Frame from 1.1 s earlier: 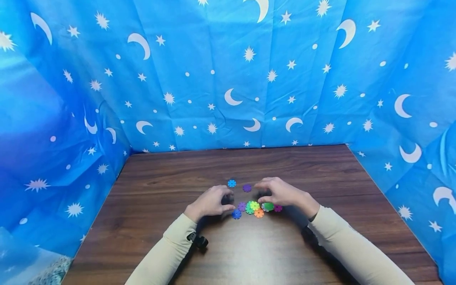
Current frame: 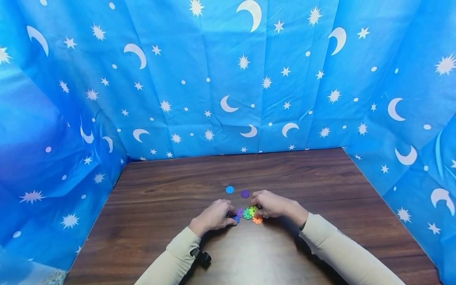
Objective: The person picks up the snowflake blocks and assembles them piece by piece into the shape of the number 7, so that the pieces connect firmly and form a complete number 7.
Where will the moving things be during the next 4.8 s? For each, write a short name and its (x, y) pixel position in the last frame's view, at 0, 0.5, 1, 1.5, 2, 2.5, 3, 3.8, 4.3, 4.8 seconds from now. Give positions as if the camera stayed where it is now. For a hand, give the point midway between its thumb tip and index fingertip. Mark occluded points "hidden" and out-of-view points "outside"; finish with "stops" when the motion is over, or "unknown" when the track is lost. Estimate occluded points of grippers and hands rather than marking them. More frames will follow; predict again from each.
dark blue snowflake block: (237, 219) (237, 219) (238, 212) (241, 198) (242, 196) (244, 196) (245, 195) (233, 195) (228, 195) (229, 194)
yellow snowflake block: (253, 211) (253, 210) (251, 198) (248, 190) (248, 190) (248, 189) (247, 189) (236, 188) (232, 188) (232, 187)
left hand: (240, 219) (241, 219) (241, 208) (243, 196) (245, 193) (246, 191) (246, 189) (235, 189) (230, 189) (231, 189)
right hand: (255, 213) (254, 208) (254, 197) (252, 188) (253, 188) (253, 187) (253, 187) (246, 183) (247, 186) (247, 190)

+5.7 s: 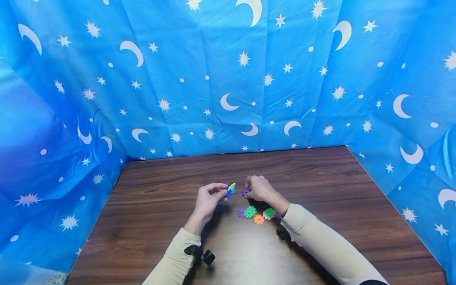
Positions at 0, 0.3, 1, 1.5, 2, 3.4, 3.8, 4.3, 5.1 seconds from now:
purple snowflake block: (245, 192) (244, 193) (244, 188) (246, 182) (246, 177) (239, 179) stops
right hand: (249, 192) (249, 191) (248, 187) (249, 179) (250, 174) (242, 175) stops

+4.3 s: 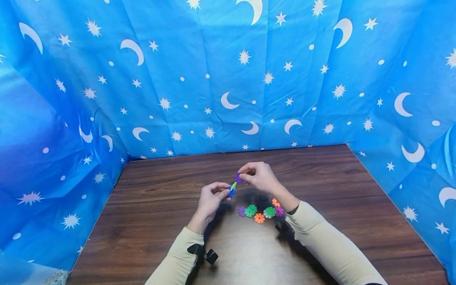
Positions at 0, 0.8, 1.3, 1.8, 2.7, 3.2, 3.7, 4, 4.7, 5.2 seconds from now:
dark blue snowflake block: (232, 194) (232, 194) (232, 194) (231, 195) (229, 195) (223, 192) (221, 191) stops
yellow snowflake block: (234, 186) (234, 186) (234, 186) (234, 188) (232, 187) (225, 185) (222, 184) stops
purple snowflake block: (239, 179) (238, 180) (237, 181) (236, 182) (235, 182) (230, 179) (227, 179) stops
left hand: (233, 188) (234, 189) (234, 189) (234, 190) (231, 189) (224, 187) (222, 186) stops
right hand: (243, 175) (242, 176) (241, 177) (241, 178) (241, 176) (239, 174) (235, 180) (233, 183) (234, 187) (235, 187)

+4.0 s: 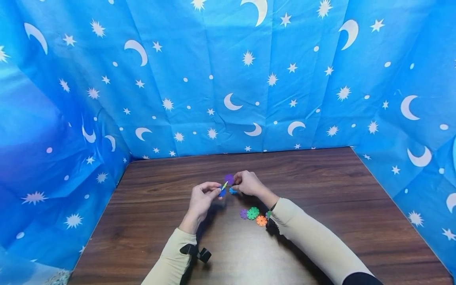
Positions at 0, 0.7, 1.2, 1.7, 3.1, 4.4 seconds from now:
light blue snowflake block: (233, 191) (233, 190) (232, 190) (233, 187) (237, 172) (235, 174)
right hand: (236, 185) (236, 189) (237, 189) (236, 186) (242, 168) (241, 170)

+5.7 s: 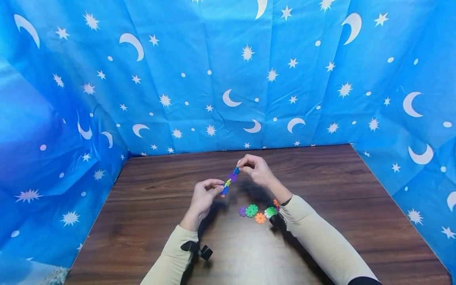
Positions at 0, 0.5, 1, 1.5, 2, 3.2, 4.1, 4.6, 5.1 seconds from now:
dark blue snowflake block: (225, 191) (226, 191) (226, 191) (228, 191) (229, 192) (227, 192) (231, 196) (232, 201) (234, 201)
yellow snowflake block: (228, 183) (229, 183) (229, 183) (230, 184) (231, 185) (229, 185) (228, 189) (230, 193) (231, 193)
light blue snowflake block: (236, 171) (237, 172) (238, 172) (239, 172) (238, 173) (237, 173) (227, 172) (227, 177) (226, 178)
right hand: (242, 167) (243, 168) (244, 168) (244, 168) (244, 169) (250, 168) (265, 191) (269, 196) (270, 196)

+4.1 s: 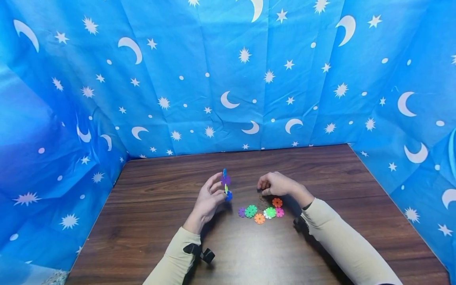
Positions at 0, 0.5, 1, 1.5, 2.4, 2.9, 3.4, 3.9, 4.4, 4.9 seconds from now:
dark blue snowflake block: (229, 196) (231, 201) (232, 202) (230, 207) (230, 210) stops
yellow snowflake block: (227, 189) (228, 194) (229, 194) (229, 199) (229, 203) stops
purple snowflake block: (226, 180) (227, 185) (228, 186) (229, 192) (231, 195) stops
light blue snowflake block: (225, 173) (225, 178) (225, 179) (227, 181) (229, 186) stops
brown snowflake block: (261, 192) (263, 196) (263, 195) (263, 195) (257, 184) (253, 175) (246, 171) (238, 172) (233, 177) (231, 178)
right hand: (264, 192) (267, 197) (268, 196) (268, 194) (259, 181) (254, 174) (248, 170) (242, 171) (237, 174) (236, 176)

